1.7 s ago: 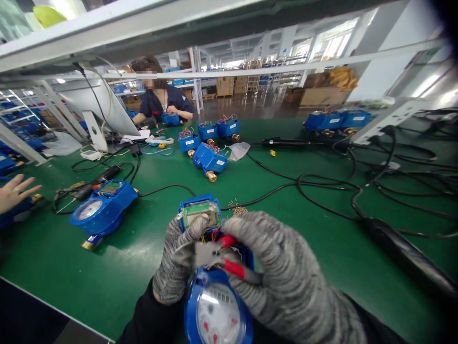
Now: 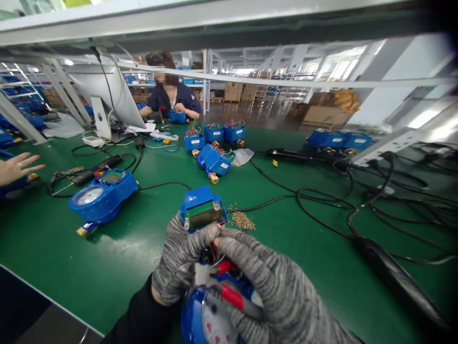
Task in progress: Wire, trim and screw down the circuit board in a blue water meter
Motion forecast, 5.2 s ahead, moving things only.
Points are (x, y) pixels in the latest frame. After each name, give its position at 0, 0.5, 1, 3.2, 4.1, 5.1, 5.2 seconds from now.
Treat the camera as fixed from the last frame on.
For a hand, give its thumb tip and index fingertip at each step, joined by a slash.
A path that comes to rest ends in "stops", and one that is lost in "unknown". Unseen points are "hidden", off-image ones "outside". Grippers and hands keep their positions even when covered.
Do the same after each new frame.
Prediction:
blue water meter: (209, 308) (205, 303) (202, 306) (202, 305) (213, 300) (195, 311) (195, 311)
circuit board in blue cover: (203, 210) (199, 212) (198, 211) (195, 209) (202, 209) (210, 231) (210, 229)
red-handled cutting pliers: (220, 282) (264, 233) (245, 227) (241, 226) (270, 220) (240, 229) (237, 231)
left hand: (224, 225)/(219, 210) (217, 225)/(211, 205) (215, 222)/(210, 202) (208, 221)/(208, 207) (205, 210)/(213, 204) (212, 223)/(218, 219) (212, 223)/(217, 214)
right hand: (228, 284)/(221, 242) (271, 242)/(270, 220) (270, 227)/(250, 208) (268, 228)/(254, 215) (251, 235)/(247, 212) (249, 219)/(238, 205) (245, 219)/(233, 205)

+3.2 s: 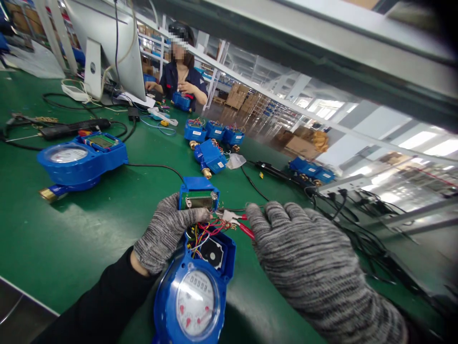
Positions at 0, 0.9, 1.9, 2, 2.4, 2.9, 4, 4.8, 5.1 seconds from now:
blue water meter: (195, 289) (205, 285) (186, 293) stops
circuit board in blue cover: (199, 197) (206, 198) (211, 221) stops
red-handled cutting pliers: (238, 222) (270, 221) (247, 224) (243, 225) (239, 230) (240, 234) (238, 239) (239, 235) (241, 237)
left hand: (212, 211)/(211, 198) (211, 200)/(217, 196) (215, 213)/(219, 211) (215, 213)/(220, 206) stops
right hand: (264, 228)/(252, 214) (248, 231)/(251, 210) (260, 215)/(248, 201) (254, 216)/(244, 200) (250, 212)/(245, 207) (255, 220)/(246, 216) (253, 226)/(249, 220) (250, 224)/(248, 223) (252, 229)/(245, 221)

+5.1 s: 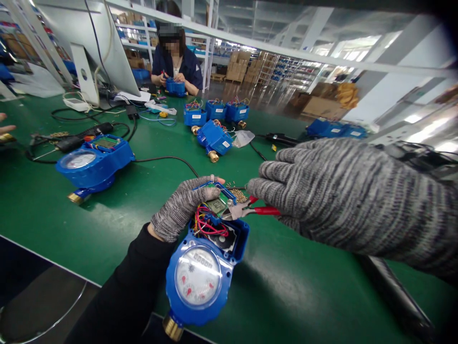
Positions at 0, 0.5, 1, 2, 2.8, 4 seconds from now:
blue water meter: (203, 267) (205, 265) (205, 264) (206, 266) (206, 267) (214, 265)
left hand: (222, 191)/(226, 180) (225, 192)/(228, 180) (224, 191)/(228, 181) (225, 191)/(228, 181) (225, 193)/(228, 181) (215, 201)/(200, 172)
right hand: (256, 198)/(251, 193) (262, 203)/(249, 193) (261, 202)/(254, 194) (262, 211)/(252, 198) (268, 212)/(256, 204) unknown

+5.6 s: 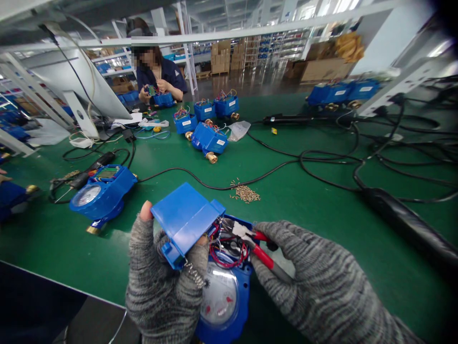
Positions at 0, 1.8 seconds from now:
circuit board in blue cover: (185, 220) (222, 210)
left hand: (195, 234)/(144, 203) (218, 197)/(229, 181)

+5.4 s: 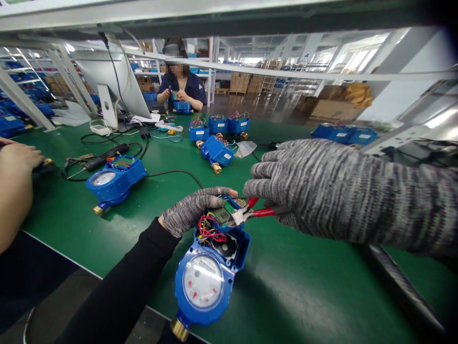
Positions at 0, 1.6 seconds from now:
red-handled cutting pliers: (250, 212) (325, 231)
left hand: (224, 204)/(237, 193) (214, 200)/(221, 187)
right hand: (266, 203)/(253, 200) (335, 225)/(332, 227)

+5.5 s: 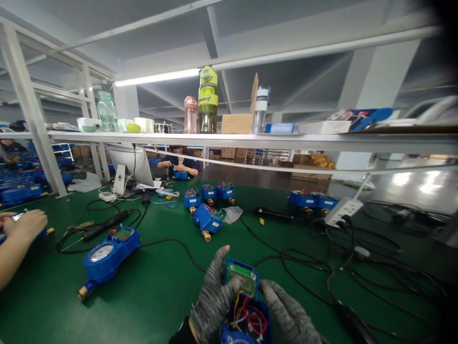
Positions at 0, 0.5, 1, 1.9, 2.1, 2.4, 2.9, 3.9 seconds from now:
blue water meter: (245, 325) (243, 318) (240, 338) outside outside outside stops
circuit board in blue cover: (242, 278) (234, 270) (233, 269) (228, 269) (228, 269) (233, 272) stops
left hand: (239, 276)/(228, 247) (239, 279)/(244, 269) (239, 279)/(245, 272) (238, 279)/(240, 272) (240, 281)/(240, 273) (246, 288)/(242, 277) (244, 284)/(243, 277) (237, 281)/(238, 267)
right hand: (268, 308)/(261, 292) (252, 282)/(247, 279) (243, 292)/(243, 300) (251, 289)/(252, 297) (249, 288)/(249, 291) (260, 286)/(255, 288) (253, 284)/(252, 284) (256, 281)/(251, 279)

